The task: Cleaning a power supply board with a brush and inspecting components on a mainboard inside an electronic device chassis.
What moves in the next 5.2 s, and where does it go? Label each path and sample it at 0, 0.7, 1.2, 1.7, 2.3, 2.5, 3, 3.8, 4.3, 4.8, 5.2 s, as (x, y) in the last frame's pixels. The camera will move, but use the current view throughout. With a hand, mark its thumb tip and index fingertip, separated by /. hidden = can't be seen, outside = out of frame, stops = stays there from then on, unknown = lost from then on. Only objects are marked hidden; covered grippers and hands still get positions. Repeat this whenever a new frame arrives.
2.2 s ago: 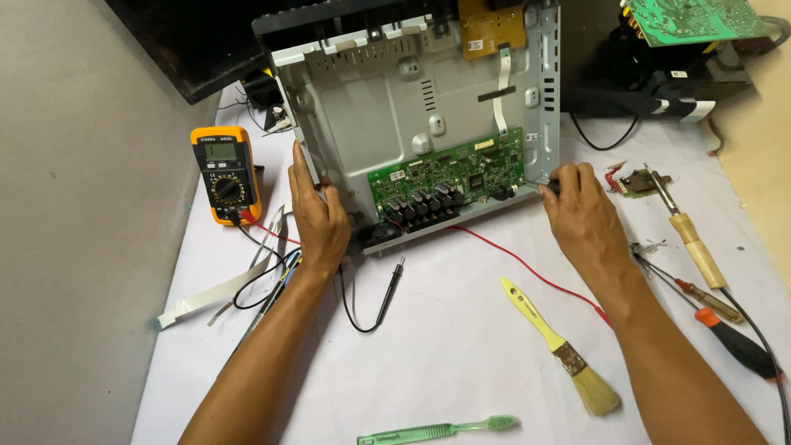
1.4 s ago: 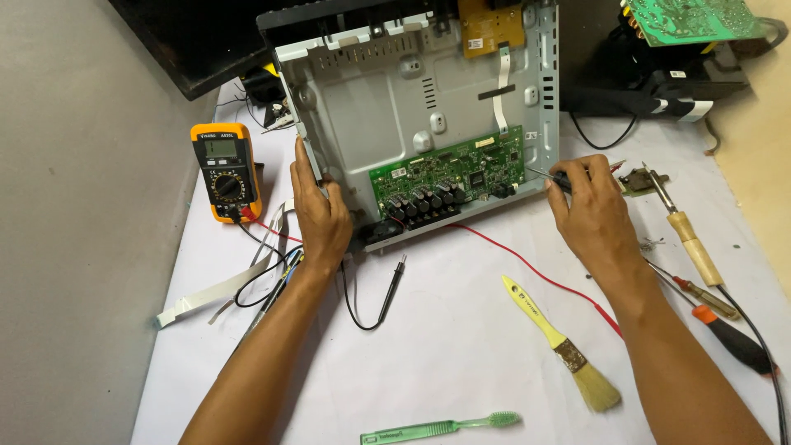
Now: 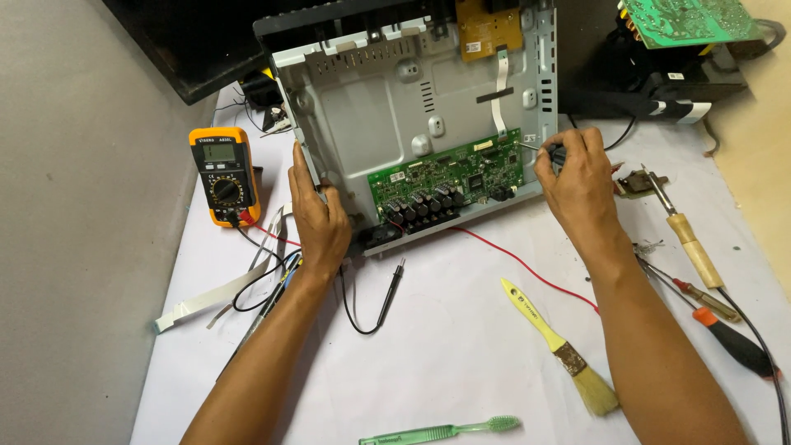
short black-handled screwdriver: (549, 152) (535, 147) (542, 144) (543, 144) (538, 145) hidden hidden hidden (534, 141) stops
right hand: (544, 154)/(551, 147) (532, 149)/(541, 152) (535, 153)/(538, 149) (531, 147)/(542, 147) (537, 146)/(532, 152) (535, 147)/(531, 146) (537, 147)/(523, 143) (532, 137)/(536, 147) (520, 141)/(531, 140) (541, 146)/(527, 146) (532, 153)/(522, 150)

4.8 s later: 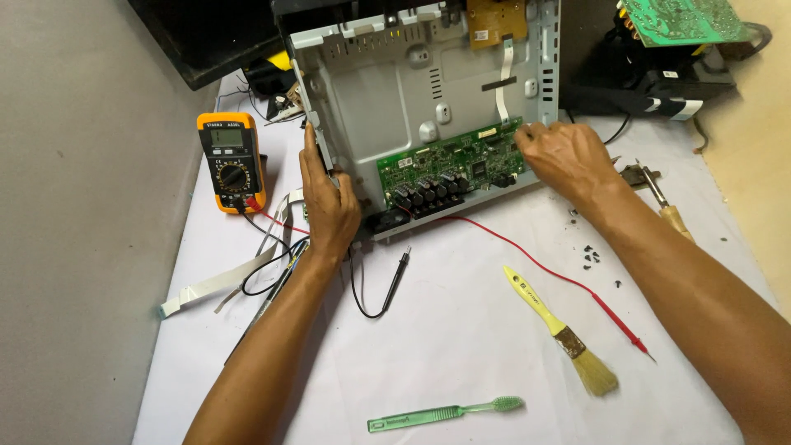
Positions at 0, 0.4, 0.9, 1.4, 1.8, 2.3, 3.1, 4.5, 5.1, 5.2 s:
open metal device chassis with green mainboard: (426, 111) (428, 113) (428, 112) (429, 113) (429, 114) (424, 118) (426, 131) stops
short black-handled screwdriver: (536, 135) (535, 133) (537, 132) (542, 132) (546, 131) (573, 147) (563, 158) hidden hidden hidden
left hand: (336, 178)/(309, 123) (336, 180)/(308, 122) (334, 177)/(308, 121) (332, 179)/(307, 126) (332, 181)/(308, 126) (330, 180)/(306, 133) (339, 182)/(316, 141) (338, 181)/(314, 137) stops
right hand: (544, 140)/(531, 140) (536, 147)/(526, 145) (533, 144)/(525, 140) (530, 137)/(532, 138) (537, 129)/(541, 133) (561, 155)/(561, 136) (551, 153)/(563, 155) (531, 156)/(547, 137) (537, 160)/(543, 144) (536, 159)/(550, 145)

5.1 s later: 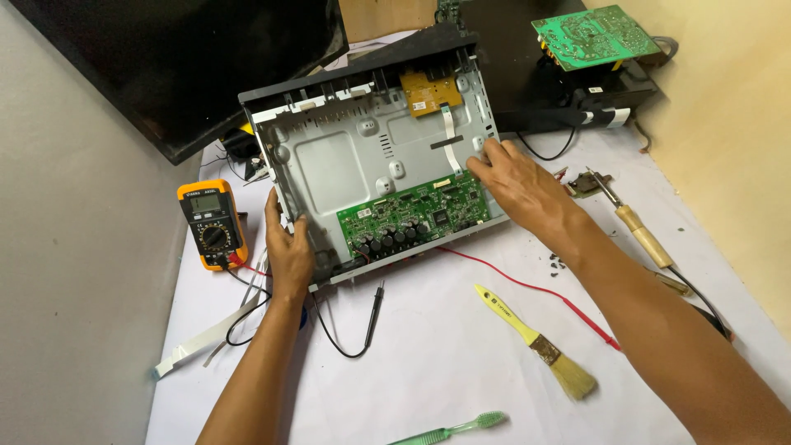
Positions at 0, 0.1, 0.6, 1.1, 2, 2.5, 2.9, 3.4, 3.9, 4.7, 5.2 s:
short black-handled screwdriver: hidden hidden hidden (513, 164) (509, 202) (508, 199) (491, 206) (483, 205) (505, 197) (488, 209) (489, 209)
right hand: (483, 181)/(485, 166) (481, 180)/(490, 166) (485, 177)/(490, 164) (498, 165)/(511, 164) (500, 206)/(505, 203) (496, 199)/(504, 199) (492, 217)/(499, 216) (490, 217)/(497, 213) (500, 210)/(505, 208) (506, 207)/(508, 211) (508, 203)/(509, 212)

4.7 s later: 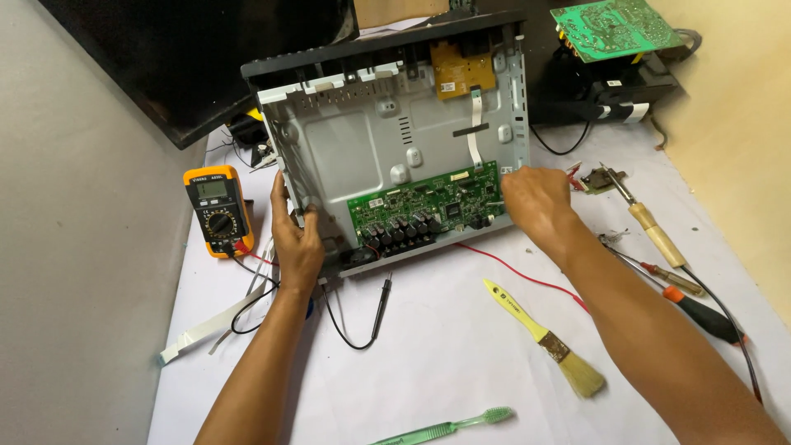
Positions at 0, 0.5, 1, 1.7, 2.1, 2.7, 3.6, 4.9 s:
short black-handled screwdriver: (499, 204) (501, 204) (539, 240) (459, 219) (456, 219) (457, 219) hidden hidden
right hand: (519, 202)/(520, 206) (522, 198)/(522, 207) (542, 243)/(553, 239) (455, 227)/(459, 216) (452, 224)/(453, 215) (450, 223)/(452, 213) (425, 215)/(453, 226) (442, 222)/(447, 216)

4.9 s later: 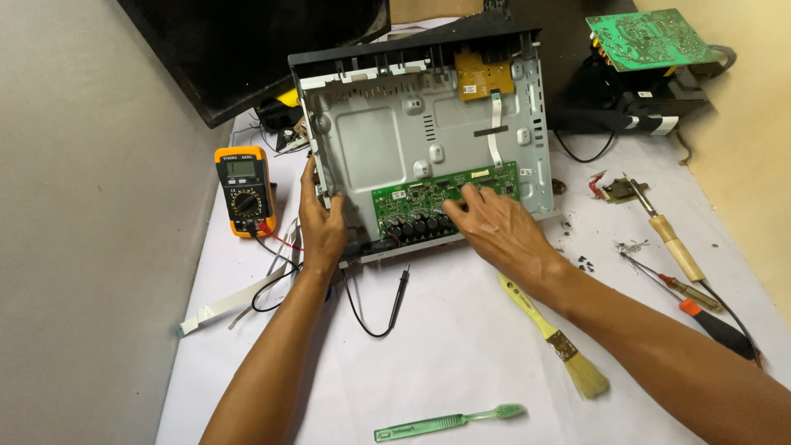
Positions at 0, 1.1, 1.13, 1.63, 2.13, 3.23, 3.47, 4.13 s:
short black-handled screwdriver: hidden hidden hidden hidden hidden (460, 206) (458, 207) (554, 243)
right hand: (463, 218)/(467, 213) (457, 221)/(469, 201) (459, 218)/(470, 202) (468, 209)/(467, 196) (482, 200)/(482, 202) (463, 209)/(459, 202) (464, 208)/(461, 201) (551, 255)/(546, 244)

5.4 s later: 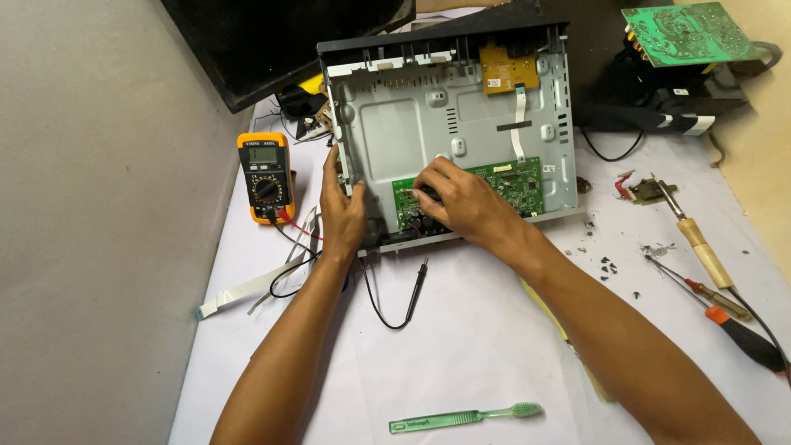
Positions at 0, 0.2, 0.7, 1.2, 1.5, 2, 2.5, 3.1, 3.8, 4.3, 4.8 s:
short black-handled screwdriver: (428, 192) (428, 191) (426, 192) (425, 190) (408, 186) hidden hidden hidden hidden hidden hidden
right hand: (414, 194)/(420, 188) (414, 194)/(419, 188) (408, 195)/(416, 190) (409, 191)/(417, 187) (398, 183)/(411, 187) (392, 183)/(421, 211) (404, 193)/(419, 201) (400, 190)/(393, 192) (400, 189)/(401, 182) (397, 185)/(406, 178) (412, 183)/(408, 181)

